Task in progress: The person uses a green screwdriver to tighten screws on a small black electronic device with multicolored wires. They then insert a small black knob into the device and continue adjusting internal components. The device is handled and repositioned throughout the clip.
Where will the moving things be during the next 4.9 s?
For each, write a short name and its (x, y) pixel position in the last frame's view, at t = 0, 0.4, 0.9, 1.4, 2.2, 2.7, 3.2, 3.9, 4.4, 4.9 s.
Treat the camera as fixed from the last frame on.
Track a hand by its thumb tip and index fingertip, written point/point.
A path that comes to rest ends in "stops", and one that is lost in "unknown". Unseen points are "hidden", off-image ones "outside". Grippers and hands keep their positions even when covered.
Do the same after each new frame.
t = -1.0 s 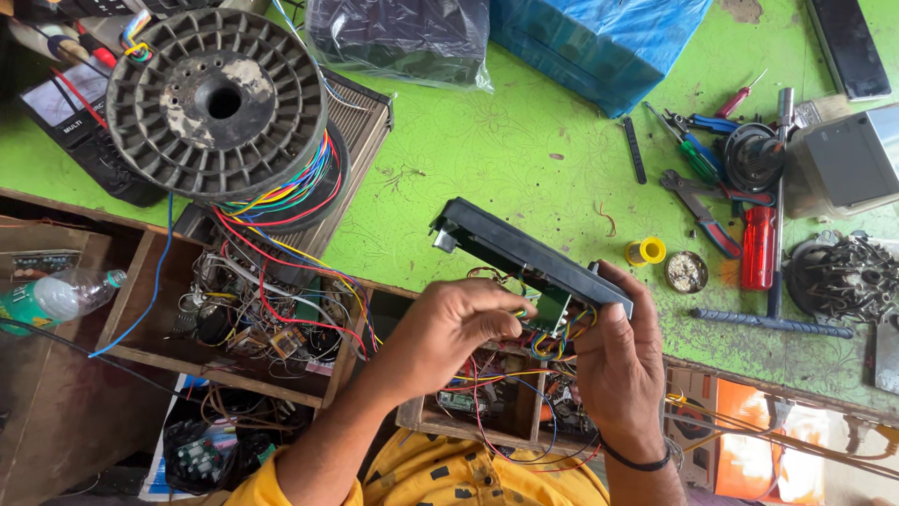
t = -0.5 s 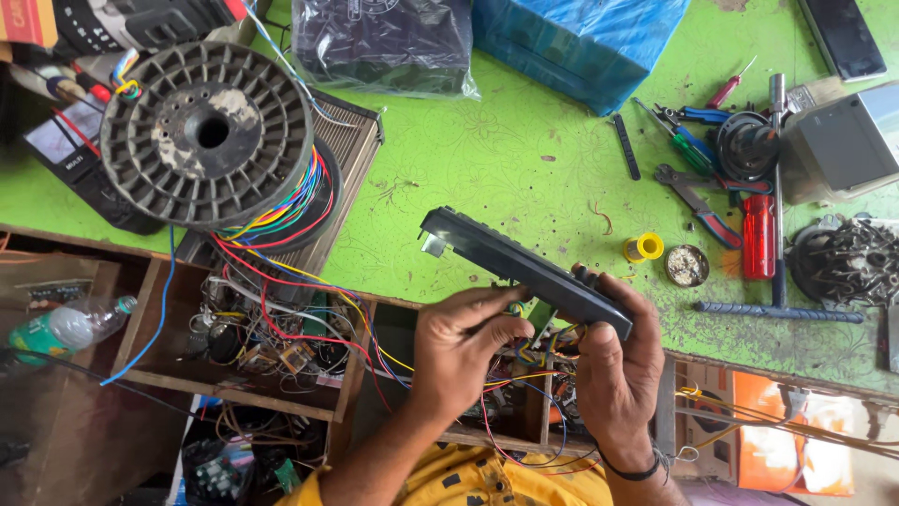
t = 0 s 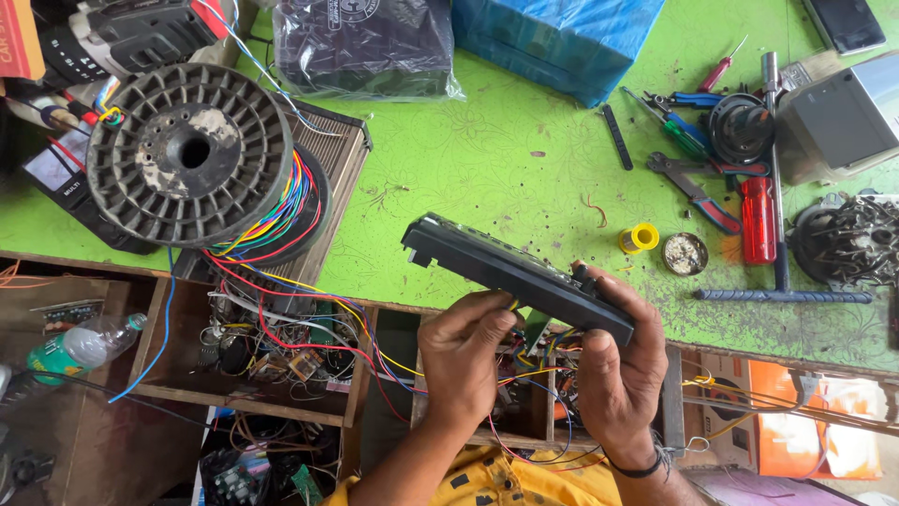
black stereo faceplate with circuit board and multicolored wires: (517, 278) (576, 228) (711, 154) (611, 177) (602, 176) (604, 146) stops
grey metal box casing: (843, 119) (843, 119) (843, 119) (843, 119) (843, 119) (854, 97) (758, 140) (515, 249) (494, 248) (498, 245)
left hand: (509, 316)/(504, 300) (450, 299)/(440, 272) (427, 228)/(440, 247) (541, 204)/(508, 114) (464, 175)/(479, 111) (459, 212)/(442, 183) (456, 209)/(437, 178) (540, 296)/(495, 173) (528, 305)/(494, 194) (529, 305)/(493, 196)
right hand: (592, 338)/(606, 285) (683, 303)/(660, 230) (711, 228)/(680, 207) (600, 223)/(589, 214) (579, 237)/(597, 213) (785, 134)/(895, 70) unknown

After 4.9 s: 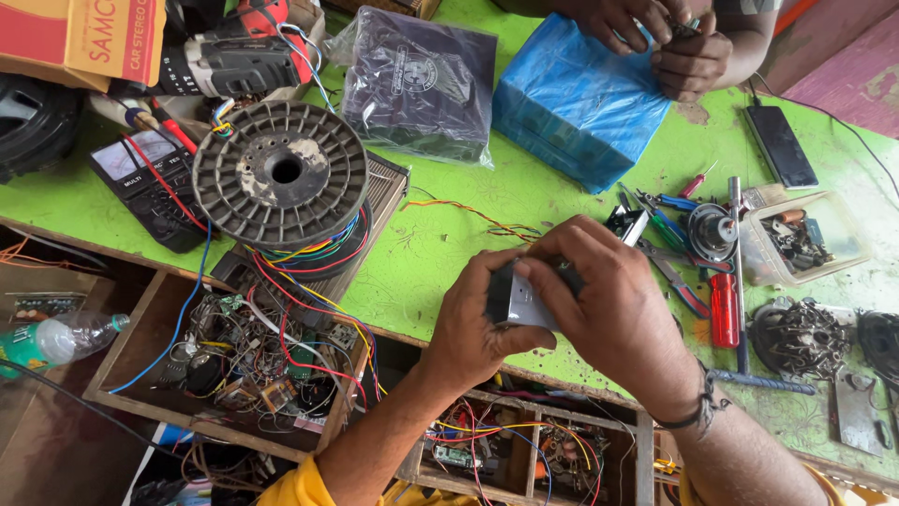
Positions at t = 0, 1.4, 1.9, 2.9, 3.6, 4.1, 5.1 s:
grey metal box casing: (534, 294) (530, 296) (529, 297) (504, 305) (486, 315) (499, 293) (504, 289)
left hand: (546, 352)/(517, 255) (548, 351)/(519, 254) (547, 354)/(517, 257) (520, 358)/(476, 268) (431, 355)/(404, 292) (428, 324)/(422, 275) (434, 321)/(424, 270)
right hand: (530, 271)/(538, 259) (530, 270)/(529, 257) (529, 278)/(524, 255) (693, 294)/(697, 285) (422, 361)/(435, 346) (425, 329)/(423, 309) (428, 316)/(437, 305)

